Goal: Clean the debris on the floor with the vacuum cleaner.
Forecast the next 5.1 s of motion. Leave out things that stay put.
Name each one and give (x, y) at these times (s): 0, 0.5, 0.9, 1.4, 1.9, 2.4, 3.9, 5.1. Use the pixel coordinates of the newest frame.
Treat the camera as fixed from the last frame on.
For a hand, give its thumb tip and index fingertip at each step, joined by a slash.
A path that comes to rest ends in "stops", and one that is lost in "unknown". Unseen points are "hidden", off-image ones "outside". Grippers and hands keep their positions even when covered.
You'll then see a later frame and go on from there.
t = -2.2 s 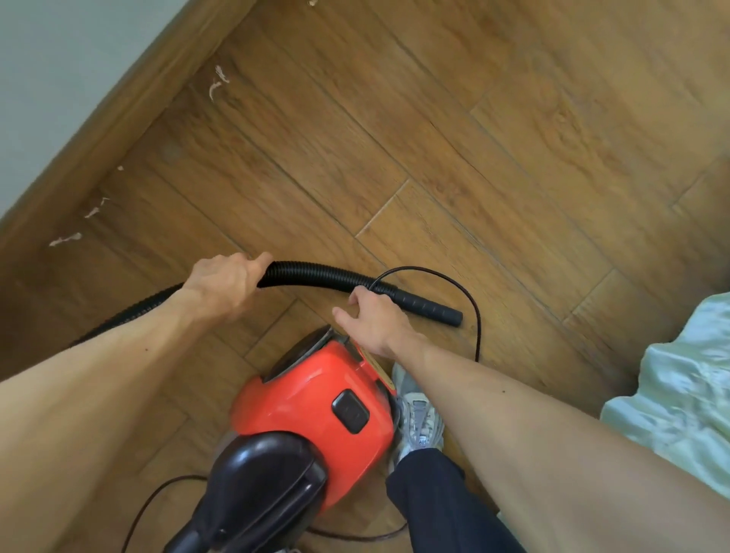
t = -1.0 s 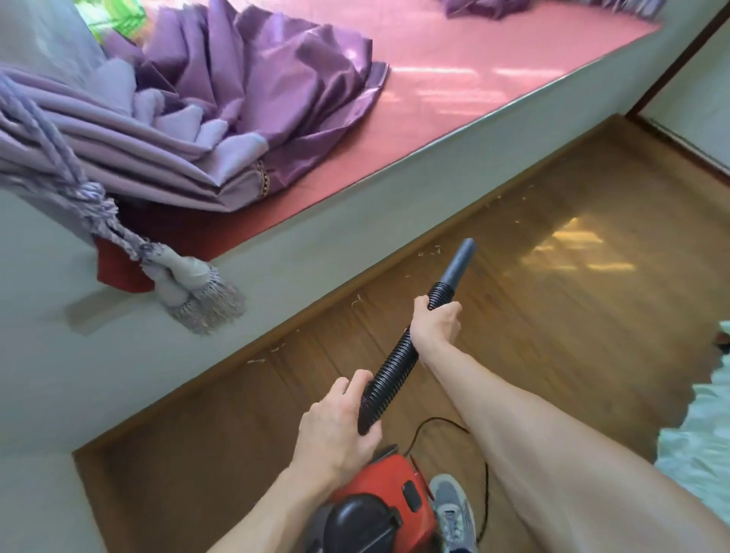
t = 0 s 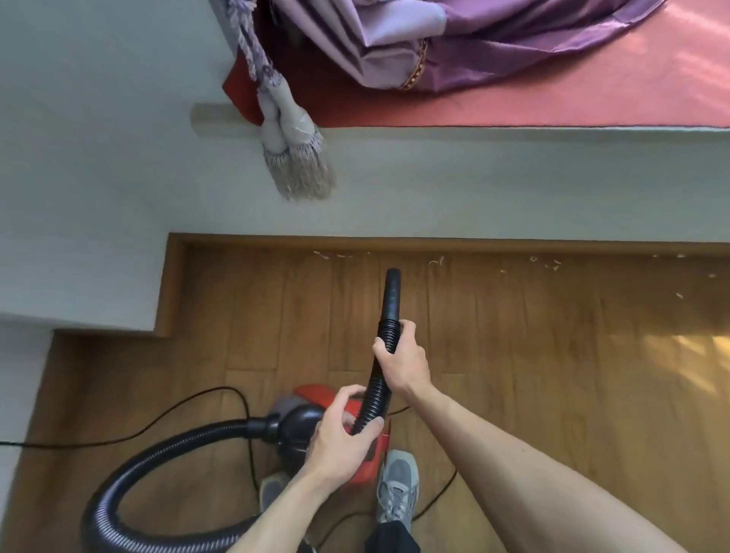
black ribbed vacuum hose: (378, 393) (336, 402) (334, 402) (338, 402) (331, 405) (331, 406) (332, 336) (297, 316)
left hand: (385, 416)/(372, 389) (346, 405)/(333, 388) (341, 412)/(329, 389) (344, 411)/(332, 386) (338, 414)/(325, 388) (340, 423)/(327, 396) (335, 335)/(320, 321) (299, 314)/(286, 305)
right hand: (379, 337)/(394, 325) (333, 362)/(346, 357) (369, 429)/(369, 425) (343, 477)/(362, 442) (336, 474)/(369, 443) (347, 366)/(358, 370) (324, 299)/(334, 297) (281, 284)/(294, 280)

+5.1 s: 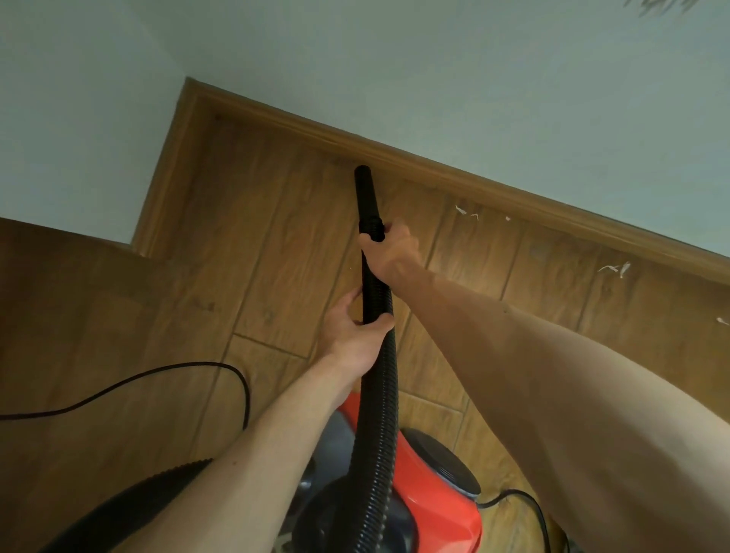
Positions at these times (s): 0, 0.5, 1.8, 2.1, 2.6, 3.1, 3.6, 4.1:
black ribbed vacuum hose: (378, 303) (433, 346) (498, 355) (491, 349) (579, 385) (625, 399) (670, 401) outside
left hand: (392, 311)/(367, 280) (451, 369)/(426, 324) (522, 377)/(505, 341) (514, 371)/(493, 337) (607, 412)/(590, 377) (667, 429)/(641, 389) (715, 431)/(684, 387) outside
right hand: (362, 234)/(381, 230) (427, 274)/(442, 274) (508, 292)/(521, 277) (497, 283)/(510, 268) (586, 322)/(598, 311) (635, 336)/(645, 324) (678, 342)/(690, 331) outside

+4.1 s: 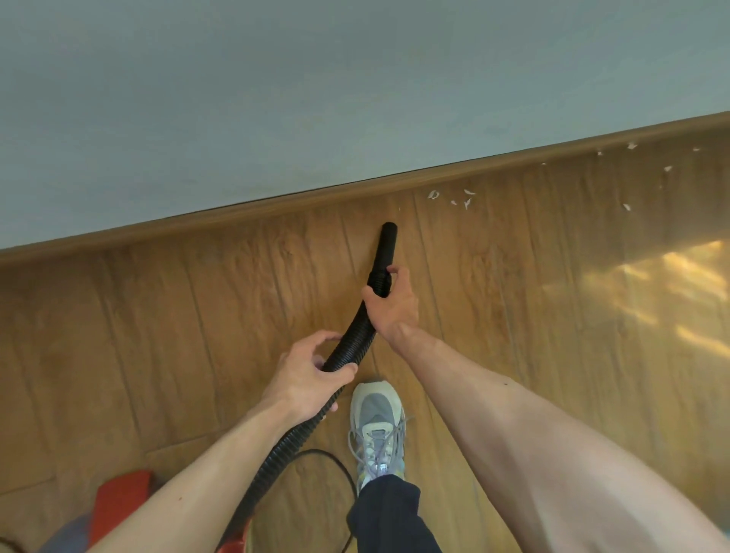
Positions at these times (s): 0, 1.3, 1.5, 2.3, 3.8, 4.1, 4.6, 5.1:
black ribbed vacuum hose: (355, 343) (437, 302) (443, 303) (442, 320) (514, 273) (561, 258) (582, 238) (633, 251)
left hand: (357, 364)/(350, 337) (449, 314)/(443, 293) (456, 316)/(446, 295) (456, 336)/(445, 316) (534, 287)/(522, 271) (587, 269)/(564, 254) (609, 247)/(587, 234) (661, 255)/(654, 241)
right hand: (369, 287)/(386, 269) (445, 251)/(462, 234) (448, 255)/(465, 236) (453, 266)/(469, 261) (513, 230)/(524, 219) (557, 216)/(564, 207) (581, 201)/(588, 192) (632, 224)/(639, 222)

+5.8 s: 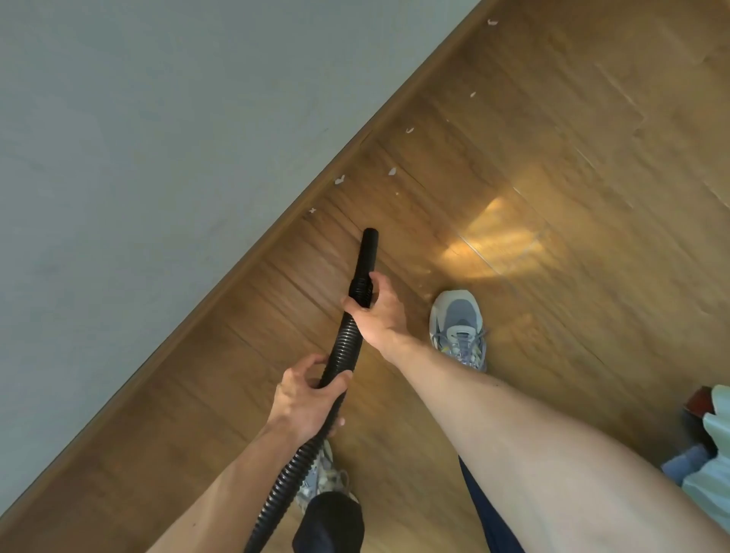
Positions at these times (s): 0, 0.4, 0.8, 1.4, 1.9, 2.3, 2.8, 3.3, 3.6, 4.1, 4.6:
black ribbed vacuum hose: (344, 351) (305, 341) (308, 328) (349, 281) (394, 295) (385, 262) (415, 221) (458, 200) (447, 189) (446, 169) (476, 147)
left hand: (352, 371)/(338, 359) (314, 361)/(299, 351) (319, 344)/(306, 335) (364, 293)/(348, 285) (406, 308)/(393, 291) (399, 274)/(385, 260) (435, 225)/(416, 217) (482, 201)/(463, 190) (471, 190)/(453, 182) (464, 176)/(448, 168) (500, 150)/(484, 146)
right hand: (344, 297)/(367, 274) (302, 291)/(321, 260) (306, 277)/(326, 250) (344, 235)/(363, 207) (396, 249)/(413, 231) (381, 218)/(397, 198) (409, 174)/(423, 153) (456, 154)/(470, 139) (450, 140)/(465, 129) (446, 137)/(466, 124) (471, 112)/(484, 96)

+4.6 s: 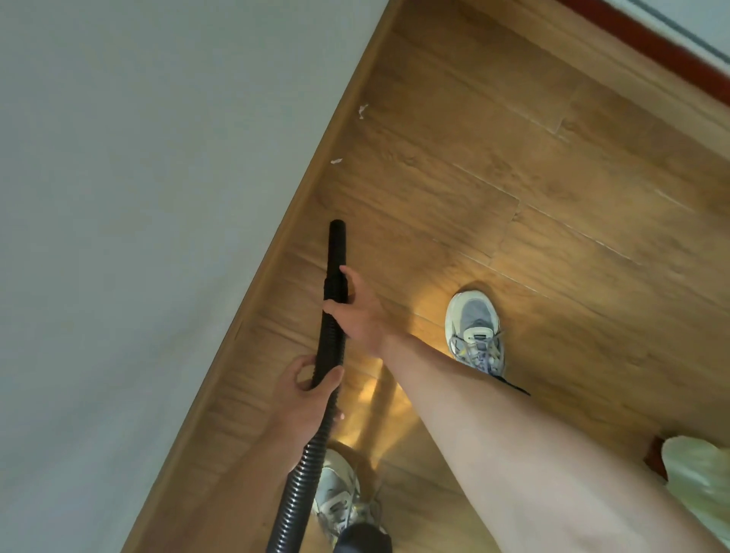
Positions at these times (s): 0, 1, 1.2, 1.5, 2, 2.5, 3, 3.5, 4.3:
black ribbed vacuum hose: (330, 351) (365, 246) (373, 230) (383, 203) (414, 188) (395, 245) (414, 219) (433, 163) (403, 171)
left hand: (346, 366)/(332, 361) (383, 250)/(369, 248) (393, 232)/(379, 231) (404, 204)/(389, 205) (436, 189)/(418, 183) (416, 253)/(396, 241) (438, 228)/(414, 217) (457, 163)/(435, 154) (427, 168)/(402, 165)
right hand: (320, 304)/(336, 267) (351, 206)/(361, 172) (360, 192)/(369, 160) (369, 164)/(378, 133) (403, 148)/(414, 121) (377, 200)/(382, 169) (394, 176)/(398, 146) (417, 120)/(421, 91) (386, 125)/(393, 94)

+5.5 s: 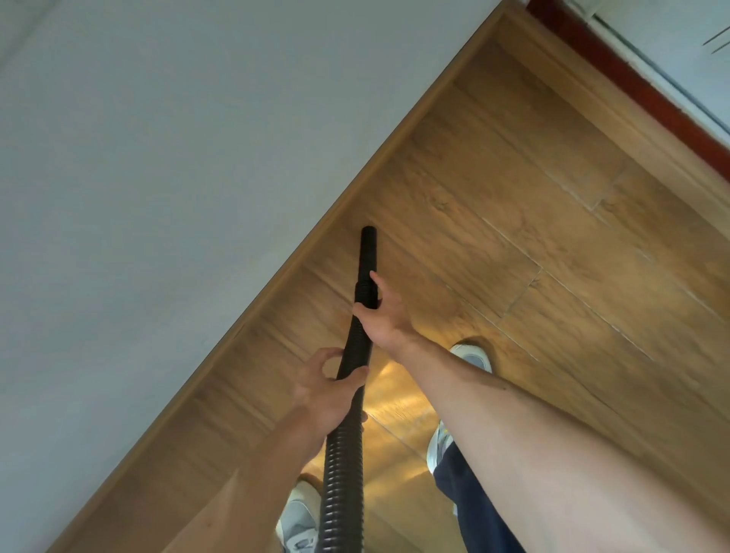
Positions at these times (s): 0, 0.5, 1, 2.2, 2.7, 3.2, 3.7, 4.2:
black ribbed vacuum hose: (355, 355) (335, 381) (255, 430) (233, 500) (268, 539) outside outside outside
left hand: (373, 368)/(352, 348) (346, 409)/(331, 377) (258, 464)/(246, 438) (235, 527)/(222, 499) outside/(254, 527) outside outside outside
right hand: (353, 304)/(371, 271) (341, 333)/(365, 300) (266, 377)/(289, 339) (238, 452)/(269, 402) (257, 489)/(279, 438) (232, 504)/(252, 444) (188, 546)/(221, 479) (199, 535)/(228, 468)

